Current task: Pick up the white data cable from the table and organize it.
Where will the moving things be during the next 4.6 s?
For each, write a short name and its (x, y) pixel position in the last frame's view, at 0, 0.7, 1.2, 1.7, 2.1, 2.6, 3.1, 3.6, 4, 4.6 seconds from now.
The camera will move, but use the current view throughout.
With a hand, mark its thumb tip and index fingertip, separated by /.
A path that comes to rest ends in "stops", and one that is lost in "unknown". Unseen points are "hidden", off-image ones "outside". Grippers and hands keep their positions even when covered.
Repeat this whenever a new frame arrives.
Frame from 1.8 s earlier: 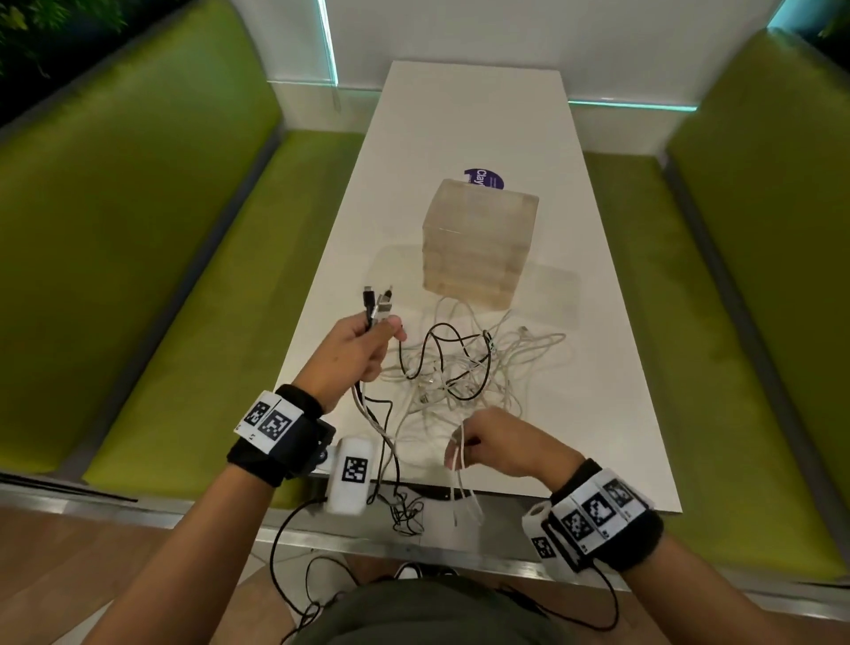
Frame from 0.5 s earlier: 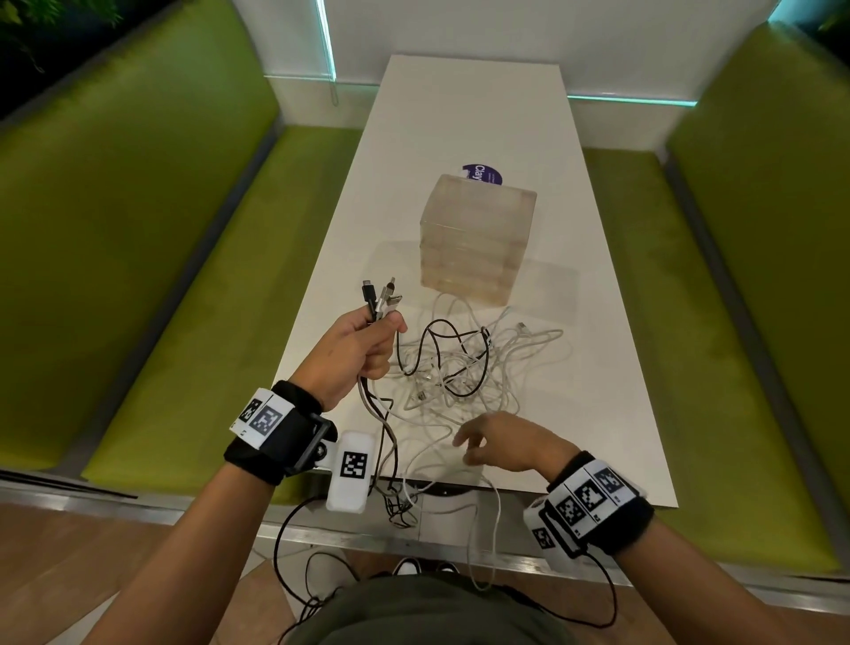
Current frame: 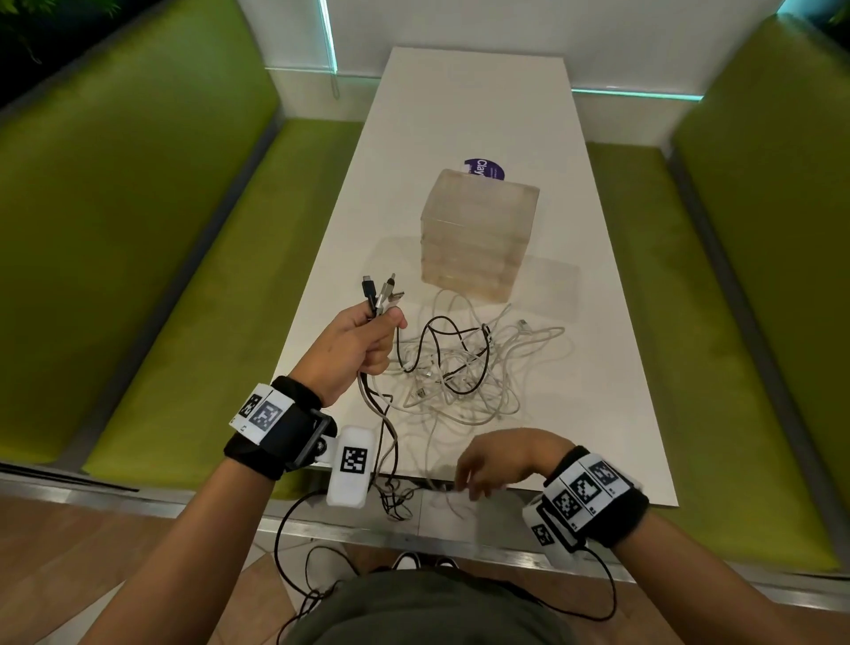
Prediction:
bundle of black and white cables: (371, 352) (369, 367) (393, 358) (387, 341) (372, 338) (387, 333) (372, 350) (418, 359) (361, 317) (428, 350)
tangled white data cables: (465, 372) (464, 369) (464, 380) (460, 368) (456, 375) (459, 377) (453, 370) (457, 390) (449, 346) (458, 368)
thin black cable: (452, 350) (452, 350) (452, 350) (452, 350) (452, 350) (452, 350) (451, 352) (460, 367) (460, 327) hidden
left hand: (395, 312)/(398, 328) (387, 325)/(397, 345) (407, 317)/(426, 324) (388, 292)/(401, 305) (377, 286)/(391, 304) (400, 281)/(421, 294) (388, 298)/(393, 327) (459, 333)/(456, 354) (384, 267)/(376, 300) (473, 323)/(459, 333)
right hand: (473, 484)/(456, 488) (468, 437)/(462, 435) (447, 351)/(450, 339) (445, 359)/(448, 374) (504, 307)/(493, 333) (464, 337)/(461, 362) (486, 327)/(479, 345) (470, 345)/(456, 348) (493, 320)/(490, 335) (453, 325)/(454, 339)

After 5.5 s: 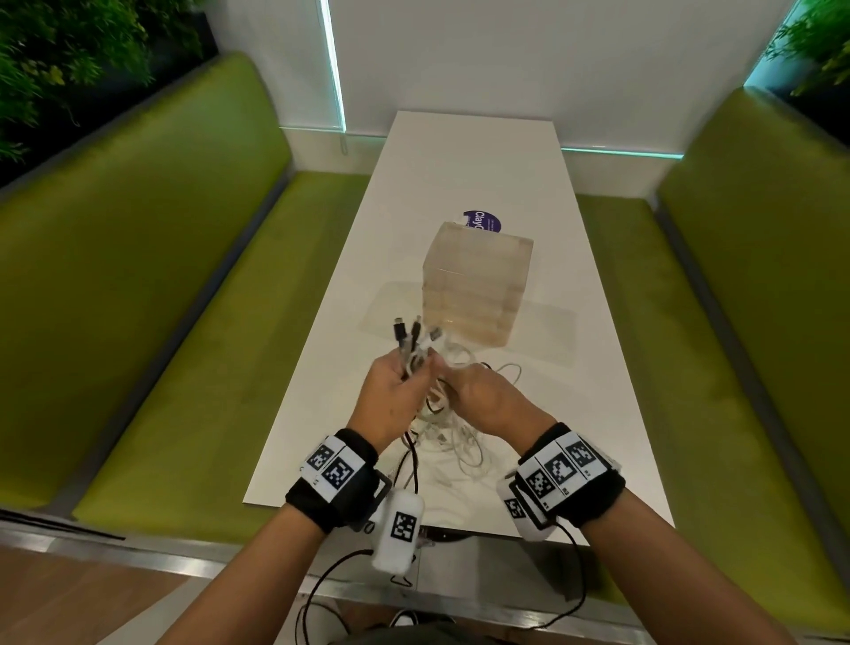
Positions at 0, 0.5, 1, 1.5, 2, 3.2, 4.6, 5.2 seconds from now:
bundle of black and white cables: (410, 386) (321, 339) (415, 408) (402, 411) (397, 410) (373, 392) (409, 398) (411, 404)
tangled white data cables: (448, 419) (451, 411) (457, 430) (457, 423) (450, 439) (455, 415) (459, 425) (463, 424)
left hand: (437, 354)/(432, 378) (336, 289)/(342, 307) (449, 394)/(441, 414) (435, 371)/(432, 392) (447, 398)/(427, 385) (391, 351)/(392, 372) (425, 348)/(442, 360) (430, 359)/(445, 377)
right hand: (439, 387)/(440, 399) (493, 388)/(486, 389) (456, 402)/(441, 346) (466, 391)/(464, 396) (449, 426)/(445, 425) (483, 393)/(490, 389) (466, 365)/(450, 390) (489, 337)/(484, 326)

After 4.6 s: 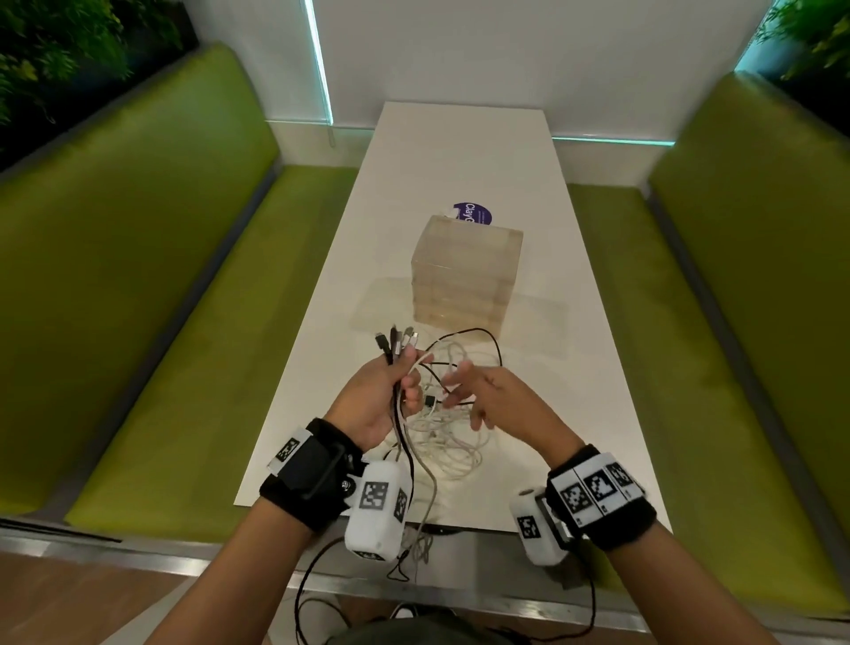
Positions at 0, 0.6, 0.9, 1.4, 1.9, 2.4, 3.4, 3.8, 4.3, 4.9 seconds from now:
bundle of black and white cables: (398, 396) (400, 403) (401, 396) (398, 394) (353, 380) (364, 389) (395, 402) (324, 352) (406, 402) (351, 366)
left hand: (413, 345)/(431, 358) (418, 356)/(434, 374) (417, 347)/(427, 354) (413, 348)/(429, 349) (355, 324)/(365, 335) (387, 333)/(377, 356) (419, 358)/(432, 365) (337, 290)/(344, 304) (436, 350)/(421, 379) (375, 310)/(353, 331)
right hand: (455, 362)/(440, 387) (478, 333)/(472, 322) (442, 362)/(446, 361) (416, 376)/(422, 378) (463, 398)/(462, 413) (444, 386)/(449, 404) (424, 388)/(428, 399) (481, 375)/(475, 391) (440, 348)/(433, 347) (475, 379)/(473, 381)

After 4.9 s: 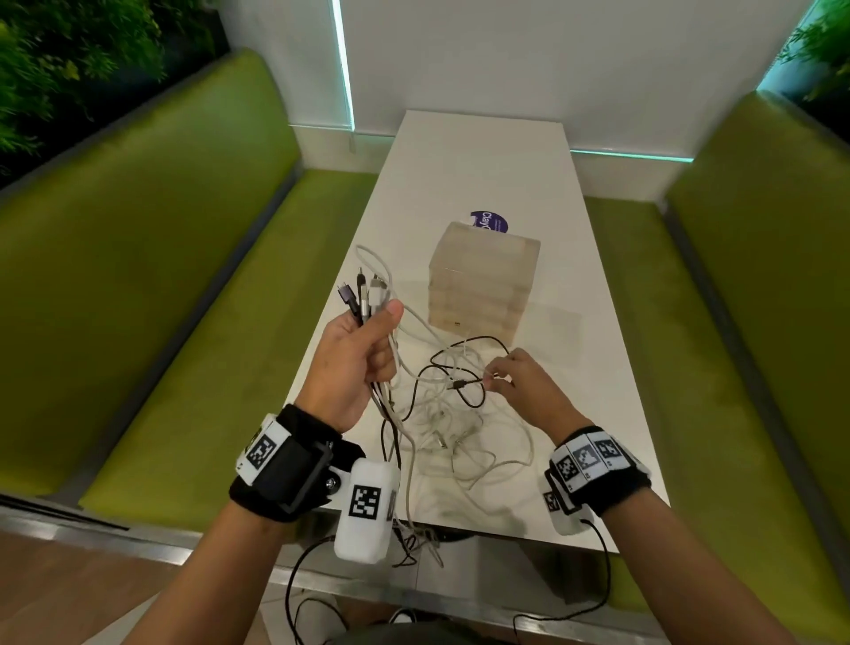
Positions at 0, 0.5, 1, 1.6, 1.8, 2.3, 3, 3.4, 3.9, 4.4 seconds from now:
bundle of black and white cables: (372, 362) (377, 383) (411, 425) (373, 407) (373, 415) (403, 432) (365, 411) (359, 414) (409, 415) (378, 389)
tangled white data cables: (458, 419) (457, 423) (458, 443) (451, 430) (452, 434) (456, 458) (449, 430) (444, 426) (454, 436) (455, 426)
left hand: (397, 309)/(375, 328) (413, 341)/(386, 360) (462, 410)/(448, 429) (407, 370)/(412, 390) (414, 383)/(415, 403) (451, 425)/(442, 446) (397, 364)/(395, 387) (384, 370)/(390, 390) (430, 369)/(451, 384) (377, 337)/(389, 338)
right hand: (488, 383)/(486, 385) (490, 376)/(471, 354) (450, 421)/(442, 417) (451, 548)/(436, 532) (462, 562)/(412, 505) (455, 421)/(442, 399) (462, 453)/(458, 448) (461, 420)/(457, 428) (454, 421)/(429, 416) (452, 465)/(436, 477)

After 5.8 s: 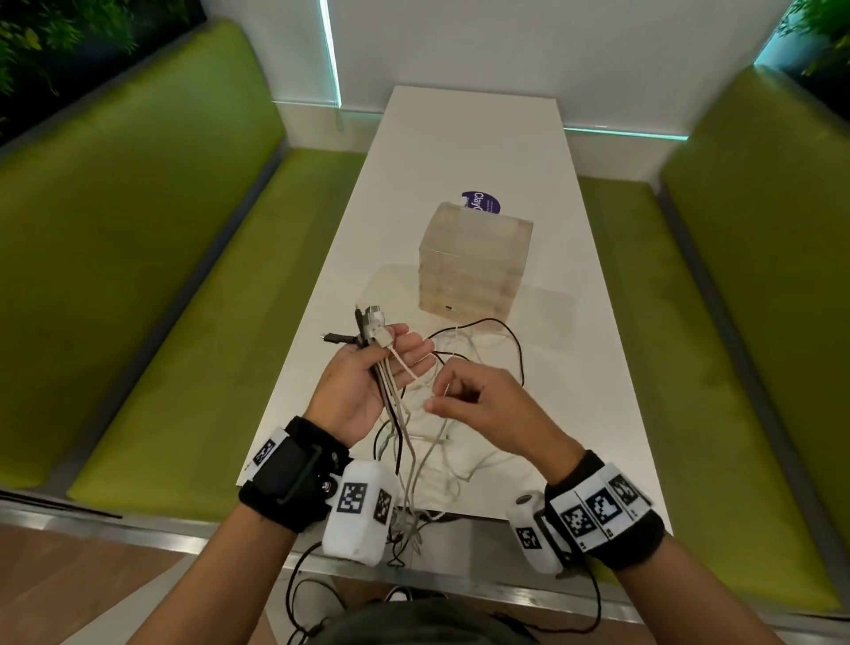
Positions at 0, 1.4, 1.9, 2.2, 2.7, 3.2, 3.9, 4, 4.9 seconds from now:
bundle of black and white cables: (385, 379) (342, 368) (359, 387) (404, 394) (378, 372) (332, 346) (398, 389) (396, 387) (344, 357)
tangled white data cables: (452, 423) (449, 407) (440, 417) (460, 427) (451, 420) (459, 402) (446, 410) (444, 412) (459, 388)
left hand: (392, 341)/(409, 332) (352, 315)/(355, 325) (369, 337)/(384, 354) (426, 355)/(447, 366) (389, 326)/(394, 341) (328, 294)/(331, 300) (441, 346)/(438, 369) (436, 343)/(433, 366) (368, 297)/(349, 329)
right hand: (426, 403)/(441, 401) (449, 438)/(446, 434) (466, 411)/(451, 416) (450, 355)/(444, 353) (420, 422)/(409, 411) (468, 367)/(467, 380) (439, 356)/(437, 368) (440, 354)/(439, 365) (490, 361)/(492, 374)

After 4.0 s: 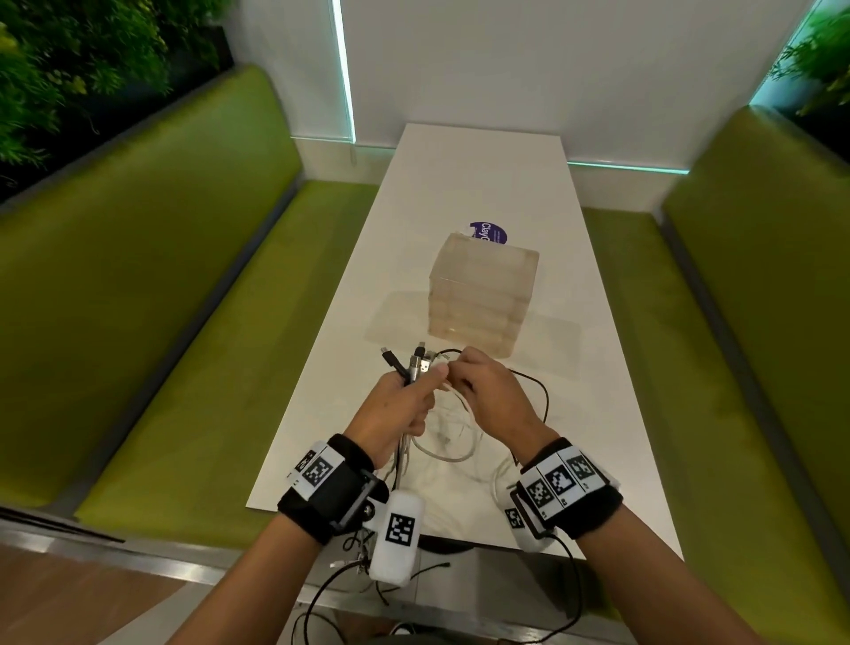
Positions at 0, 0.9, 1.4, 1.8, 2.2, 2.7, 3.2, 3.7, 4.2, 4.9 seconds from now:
bundle of black and white cables: (406, 410) (360, 379) (415, 398) (395, 384) (343, 374) (406, 426) (353, 404) (355, 404) (372, 403) (396, 395)
tangled white data cables: (456, 432) (470, 409) (466, 419) (458, 406) (468, 421) (465, 448) (467, 436) (467, 436) (467, 436) (463, 379)
left hand: (445, 367)/(442, 389) (383, 322)/(365, 352) (449, 361)/(439, 380) (425, 341)/(407, 367) (362, 318)/(360, 329) (463, 428)/(447, 439) (386, 353)/(380, 374) (387, 346)/(379, 369) (400, 363)/(397, 373) (407, 355)/(421, 367)
right hand: (449, 378)/(448, 389) (497, 386)/(500, 399) (455, 378)/(450, 386) (463, 394)/(468, 402) (498, 396)/(498, 386) (447, 426)/(443, 429) (449, 577)/(433, 568) (468, 566)/(430, 517) (473, 398)/(445, 387) (462, 352)/(472, 369)

